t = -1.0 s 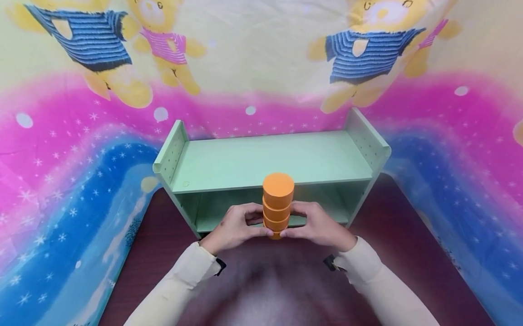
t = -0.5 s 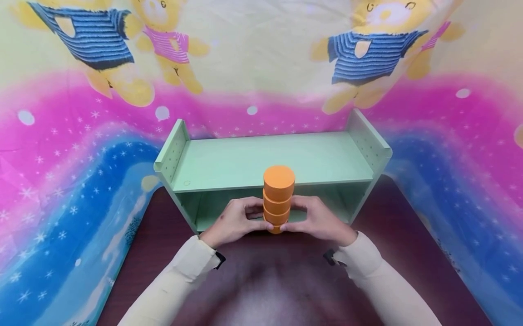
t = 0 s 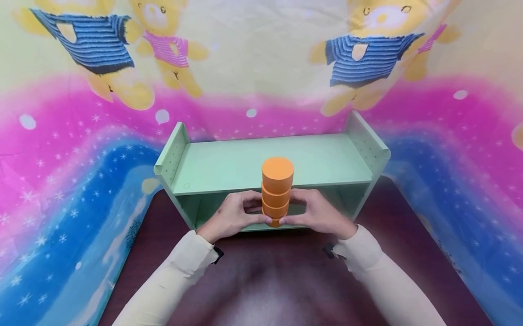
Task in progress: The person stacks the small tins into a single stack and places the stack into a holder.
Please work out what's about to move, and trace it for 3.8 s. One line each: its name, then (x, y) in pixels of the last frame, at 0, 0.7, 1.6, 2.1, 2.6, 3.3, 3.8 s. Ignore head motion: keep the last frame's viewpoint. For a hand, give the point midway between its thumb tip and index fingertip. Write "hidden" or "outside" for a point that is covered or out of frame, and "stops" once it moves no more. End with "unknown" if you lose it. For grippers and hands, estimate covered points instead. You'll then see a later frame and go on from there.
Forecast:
stack of orange tins: (277, 190) (279, 179) (275, 165) (274, 159) (272, 156) (271, 152) (271, 149)
left hand: (275, 213) (277, 201) (273, 187) (272, 181) (271, 177) (271, 172) (271, 168)
right hand: (279, 211) (282, 202) (278, 187) (277, 181) (276, 178) (275, 174) (275, 170)

